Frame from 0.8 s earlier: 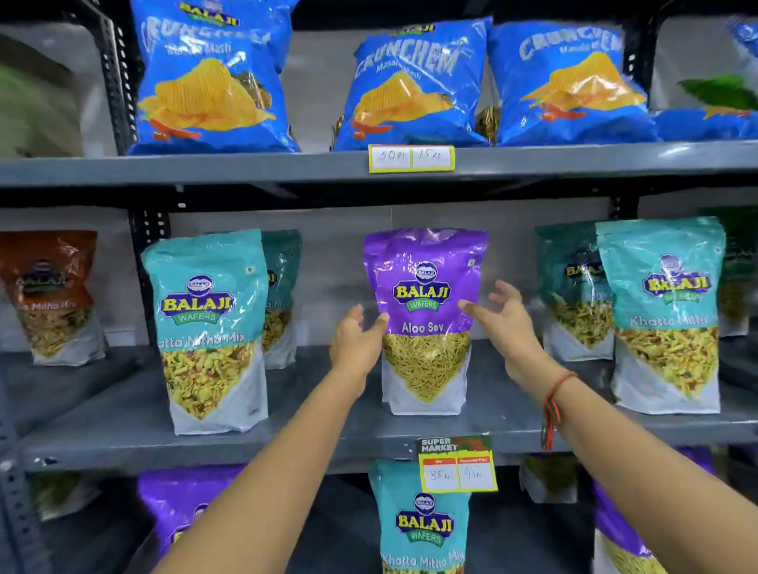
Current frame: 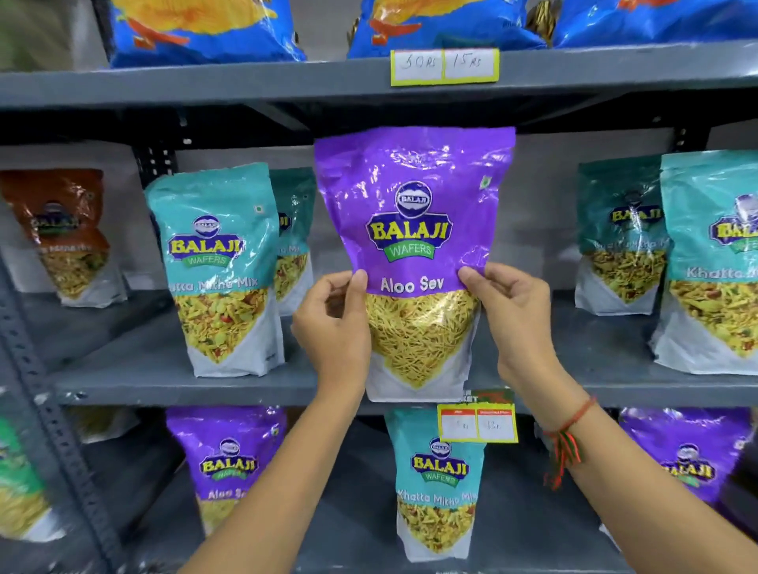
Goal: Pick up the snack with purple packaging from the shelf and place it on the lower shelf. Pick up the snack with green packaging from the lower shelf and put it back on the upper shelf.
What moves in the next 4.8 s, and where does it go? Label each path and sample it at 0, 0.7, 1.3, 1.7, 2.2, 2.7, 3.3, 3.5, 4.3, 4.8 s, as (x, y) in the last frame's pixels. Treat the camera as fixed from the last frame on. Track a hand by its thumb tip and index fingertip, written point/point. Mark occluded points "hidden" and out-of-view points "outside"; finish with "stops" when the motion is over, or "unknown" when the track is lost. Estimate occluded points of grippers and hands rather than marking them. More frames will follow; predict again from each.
purple Aloo Sev snack pouch: (415, 266) (312, 503) (316, 470) (346, 461) stops
teal-green Khatta Mitha Mix pouch: (436, 485) (436, 485) (436, 485) (436, 485) (446, 503) (487, 556) (459, 276) (442, 274) (433, 283) (456, 276)
left hand: (356, 273)/(360, 278) (277, 514)/(276, 520) (287, 496)/(286, 498) (388, 476)/(382, 466) (412, 497)/(414, 507) (442, 549)/(434, 547) (406, 251)/(406, 257) (395, 248)/(394, 252) (435, 364)/(405, 322) (464, 354)/(433, 315)
right hand: (460, 270)/(459, 268) (355, 490)/(356, 505) (357, 487)/(355, 502) (450, 469)/(456, 470) (487, 497)/(483, 507) (542, 542)/(541, 546) (515, 254)/(512, 258) (492, 257)/(489, 258) (448, 376)/(450, 327) (476, 368)/(475, 324)

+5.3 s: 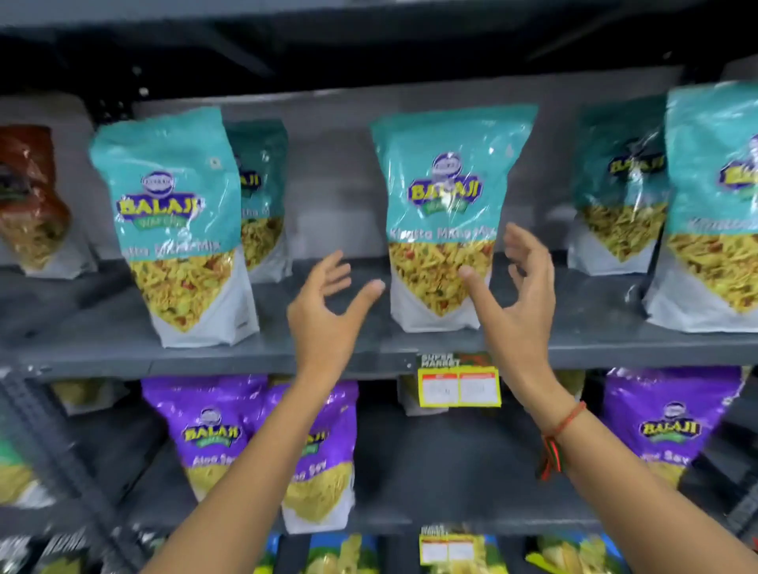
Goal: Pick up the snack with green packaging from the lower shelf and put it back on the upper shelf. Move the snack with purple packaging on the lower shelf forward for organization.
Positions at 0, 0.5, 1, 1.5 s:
purple Aloo Sev snack pouch: (320, 456) (320, 456) (324, 450) (421, 441)
left hand: (381, 286)/(342, 256) (292, 517)/(265, 493) (325, 516)/(302, 493) (421, 493)/(396, 471)
right hand: (466, 269)/(507, 233) (341, 510)/(362, 459) (344, 515)/(353, 473) (438, 496)/(443, 460)

